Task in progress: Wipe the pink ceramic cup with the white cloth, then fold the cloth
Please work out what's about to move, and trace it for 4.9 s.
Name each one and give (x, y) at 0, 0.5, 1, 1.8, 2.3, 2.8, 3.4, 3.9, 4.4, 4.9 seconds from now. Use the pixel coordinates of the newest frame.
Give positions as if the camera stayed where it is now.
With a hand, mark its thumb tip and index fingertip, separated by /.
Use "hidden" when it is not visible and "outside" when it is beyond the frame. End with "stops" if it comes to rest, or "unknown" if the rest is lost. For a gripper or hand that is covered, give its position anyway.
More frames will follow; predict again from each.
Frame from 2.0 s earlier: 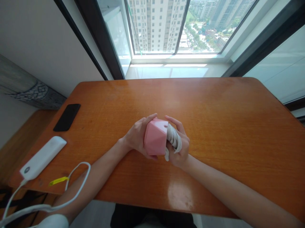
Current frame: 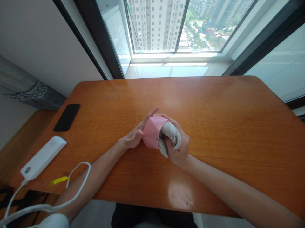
pink ceramic cup: (153, 132) (160, 131) (159, 134) (158, 134) (159, 133) (158, 136) (156, 135) (160, 131) (158, 131) (155, 133)
white cloth: (171, 136) (177, 131) (176, 133) (176, 135) (176, 133) (175, 135) (172, 137) (177, 131) (174, 132) (171, 135)
left hand: (140, 140)/(159, 113) (160, 141)/(158, 133) (160, 157)/(158, 116) (148, 160)/(149, 123) (160, 144)/(159, 131) (156, 155)/(157, 115) (148, 144)/(164, 124) (160, 156)/(158, 118) (160, 144)/(160, 130) (158, 155)/(156, 111)
right hand: (165, 135)/(159, 129) (168, 129)/(162, 129) (166, 133)/(162, 124) (168, 133)/(164, 123) (168, 131)/(163, 123) (165, 135)/(159, 129) (165, 137)/(158, 133) (168, 130)/(164, 120) (165, 132)/(161, 135) (164, 136)/(157, 134)

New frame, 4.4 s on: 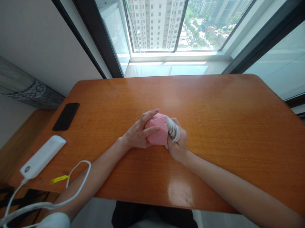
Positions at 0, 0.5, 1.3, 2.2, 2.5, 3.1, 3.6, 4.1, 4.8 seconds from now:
white cloth: (173, 130) (171, 133) (170, 136) (174, 133) (174, 133) (176, 130) stops
left hand: (160, 142)/(159, 128) (157, 154)/(155, 110) (142, 137)/(151, 111) (157, 129)/(156, 111) (159, 133)/(157, 111) (162, 135)/(158, 110) (162, 137)/(159, 108) (160, 144)/(158, 108) (161, 149)/(157, 106)
right hand: (164, 130)/(160, 133) (163, 134)/(157, 132) (163, 137)/(158, 139) (167, 132)/(162, 135) (168, 133)/(161, 134) (168, 130)/(162, 126) (168, 129)/(162, 125) (168, 130)/(162, 127) (169, 130)/(163, 130)

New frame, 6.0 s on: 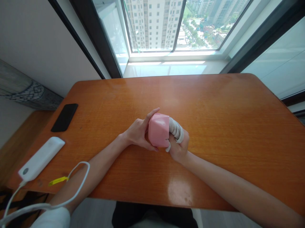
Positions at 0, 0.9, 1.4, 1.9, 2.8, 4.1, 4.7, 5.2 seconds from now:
right hand: (167, 131)/(161, 127) (166, 132)/(161, 131) (166, 134)/(161, 136) (166, 133)/(160, 134) (166, 132)/(161, 135) (167, 133)/(161, 132) (166, 135)/(161, 135) (165, 135)/(163, 138)

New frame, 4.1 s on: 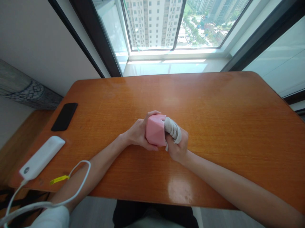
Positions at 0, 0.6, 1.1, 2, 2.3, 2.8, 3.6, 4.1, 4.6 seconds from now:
left hand: (156, 154)/(161, 118) (152, 155)/(156, 105) (161, 148)/(157, 110) (156, 155)/(158, 112) (153, 152)/(161, 118) (150, 153)/(156, 105) (160, 153)/(156, 109) (153, 156)/(163, 122) (151, 156)/(152, 104)
right hand: (167, 131)/(161, 131) (166, 134)/(161, 134) (166, 133)/(163, 137) (166, 132)/(160, 133) (164, 133)/(158, 129) (165, 133)/(162, 137) (166, 132)/(160, 132) (164, 134)/(157, 129) (164, 135)/(158, 131)

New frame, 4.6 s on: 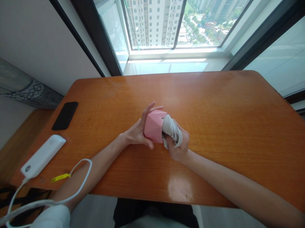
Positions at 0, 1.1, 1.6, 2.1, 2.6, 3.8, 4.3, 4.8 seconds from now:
white cloth: (172, 130) (172, 131) (171, 133) (172, 130) (171, 131) (165, 134) (159, 132) (157, 128)
left hand: (152, 155)/(153, 103) (156, 154)/(161, 113) (150, 154)/(162, 111) (161, 150)/(156, 109) (153, 152)/(162, 117) (153, 148)/(160, 112) unknown
right hand: (164, 134)/(158, 130) (165, 132)/(159, 128) (165, 137)/(159, 137) (166, 131)/(162, 133) (165, 134)/(158, 129) (161, 140)/(154, 140) (158, 129)/(151, 134) (157, 128)/(148, 124)

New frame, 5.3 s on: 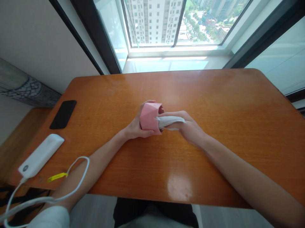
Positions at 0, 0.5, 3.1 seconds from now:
pink ceramic cup: (151, 118) (145, 107) (156, 138)
white cloth: (168, 121) (190, 92) (161, 123)
left hand: (155, 135)/(157, 102) (139, 108)/(153, 104) (158, 152)/(161, 135)
right hand: (165, 126)/(155, 121) (188, 99)/(186, 95) (166, 139)/(155, 122)

